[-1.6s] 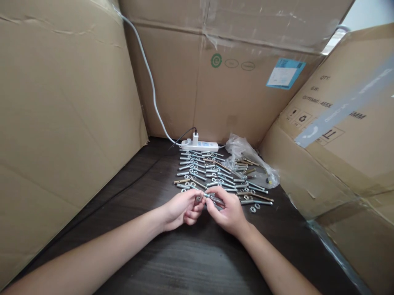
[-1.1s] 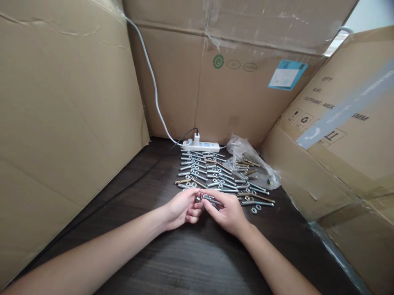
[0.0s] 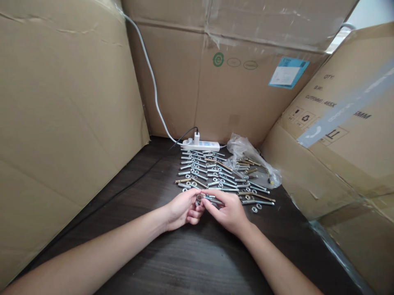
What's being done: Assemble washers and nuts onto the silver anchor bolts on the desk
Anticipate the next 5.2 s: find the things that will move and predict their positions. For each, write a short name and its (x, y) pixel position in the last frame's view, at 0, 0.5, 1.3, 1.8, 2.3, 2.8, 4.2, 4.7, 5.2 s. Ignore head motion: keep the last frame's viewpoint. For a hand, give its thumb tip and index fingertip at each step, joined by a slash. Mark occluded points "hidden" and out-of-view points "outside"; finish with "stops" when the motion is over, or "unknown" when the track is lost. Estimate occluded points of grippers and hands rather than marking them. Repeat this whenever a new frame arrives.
silver anchor bolt: (211, 198) (212, 199) hidden hidden (210, 199) (217, 197) (232, 203) (238, 208) (236, 208)
silver bolt sleeve: hidden hidden hidden hidden hidden (206, 200) (219, 206) stops
left hand: (202, 191)/(201, 204) (203, 200)/(201, 205) (209, 196)/(201, 207) (208, 196)/(204, 206) (207, 197)/(201, 202) (201, 190)/(193, 196) (207, 205)/(196, 211) (200, 211)/(199, 217) (200, 211)/(199, 218)
right hand: (206, 202)/(201, 194) (210, 203)/(208, 203) (209, 201)/(207, 203) (207, 200)/(204, 201) (207, 203)/(201, 196) (211, 196)/(209, 196) (231, 207)/(226, 204) (239, 211)/(233, 206) (240, 211)/(232, 208)

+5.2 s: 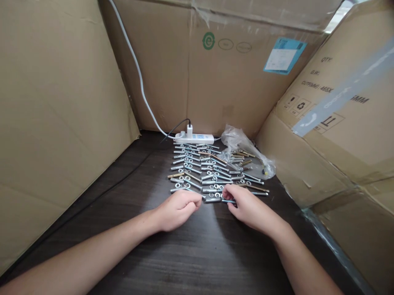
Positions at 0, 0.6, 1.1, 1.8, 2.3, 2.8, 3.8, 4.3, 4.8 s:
silver hex nut: hidden hidden hidden (203, 215) (203, 214) (208, 210) (218, 205) stops
left hand: (192, 206)/(190, 213) (194, 211)/(192, 218) (197, 213)/(195, 220) (208, 223)/(212, 217) (198, 219)/(210, 207) (203, 212)/(210, 205) (199, 221)/(206, 218) (199, 221)/(206, 220) (200, 225)/(205, 226)
right hand: (233, 204)/(225, 201) (230, 201)/(220, 195) (228, 197)/(222, 194) (209, 219)/(202, 216) (208, 217)/(200, 217) (217, 209)/(209, 209) (232, 206)/(230, 208) (232, 203)/(229, 209) (258, 175)/(254, 174)

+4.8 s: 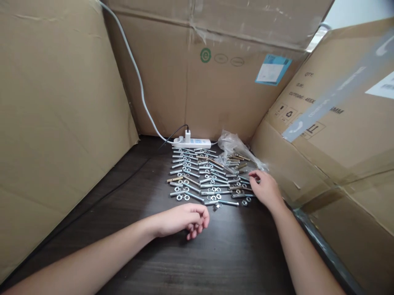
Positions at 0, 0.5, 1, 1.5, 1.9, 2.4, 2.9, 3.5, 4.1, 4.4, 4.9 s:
silver anchor bolt: hidden hidden hidden (210, 177) (206, 191) stops
left hand: (200, 227)/(205, 227) (202, 229)/(204, 232) (201, 233)/(203, 237) (197, 184)/(202, 179) (199, 196)/(204, 190) (199, 196)/(204, 193) (199, 194)/(195, 202) (196, 194)/(202, 195) (196, 194)/(197, 200) (196, 193)/(198, 196) (197, 193)/(200, 196)
right hand: (253, 178)/(249, 177) (251, 174)/(243, 171) (244, 173)/(240, 171) (215, 181)/(211, 178) (205, 197)/(201, 191) (204, 197)/(200, 192) (201, 201)/(199, 198) (203, 200)/(200, 194) stops

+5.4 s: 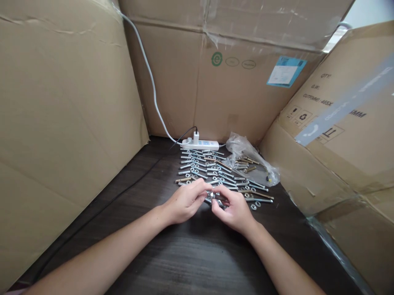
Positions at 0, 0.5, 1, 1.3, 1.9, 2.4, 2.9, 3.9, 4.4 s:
left hand: (206, 194)/(213, 195) (206, 197)/(208, 202) (206, 197)/(214, 197) (207, 196)/(211, 198) (207, 197)/(215, 196) (207, 196)/(210, 198) (207, 196)/(210, 201) (208, 197)/(212, 200) (207, 198)/(215, 198)

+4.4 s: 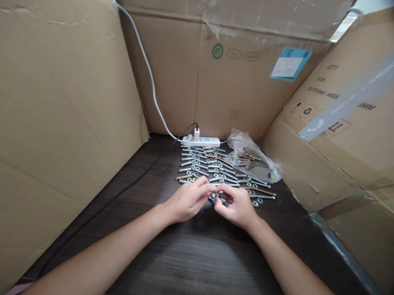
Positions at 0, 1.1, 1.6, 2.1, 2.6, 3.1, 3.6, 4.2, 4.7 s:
silver hex nut: (213, 195) (212, 196) (213, 196) (212, 196) (212, 195) (211, 196) (207, 194) (204, 193) (204, 193)
left hand: (208, 195)/(217, 194) (209, 194)/(214, 197) (208, 196)/(216, 196) (210, 196)/(209, 202) (206, 196)/(215, 195) (207, 196)/(207, 202) (210, 191)/(202, 198) stops
right hand: (218, 201)/(213, 196) (217, 202)/(214, 198) (217, 201)/(213, 198) (217, 201)/(215, 199) (217, 201)/(213, 197) (216, 202)/(214, 200) (216, 200)/(214, 197) (211, 199)/(206, 192) (211, 197)/(206, 190)

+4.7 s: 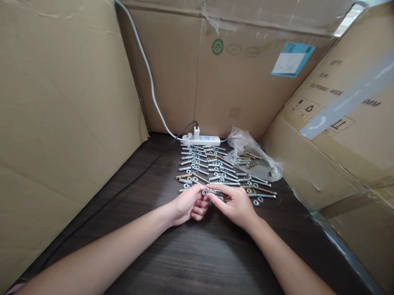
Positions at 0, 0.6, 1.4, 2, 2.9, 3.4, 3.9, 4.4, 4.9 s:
silver anchor bolt: (216, 193) (216, 193) (228, 182) (225, 184) (227, 182) (226, 183) (219, 188) (218, 194) (213, 189)
left hand: (206, 188)/(203, 199) (208, 187)/(203, 199) (207, 187)/(202, 197) (212, 192)/(207, 202) (212, 196)/(207, 203) (212, 197)/(207, 203) (208, 200)/(206, 205) (212, 189)/(207, 200) (204, 187)/(204, 192)
right hand: (211, 196)/(206, 189) (211, 195)/(207, 189) (227, 187)/(224, 183) (224, 188)/(220, 185) (224, 186)/(221, 180) (224, 187)/(221, 183) (217, 191)/(212, 186) (213, 196)/(206, 193) (215, 195)/(211, 185)

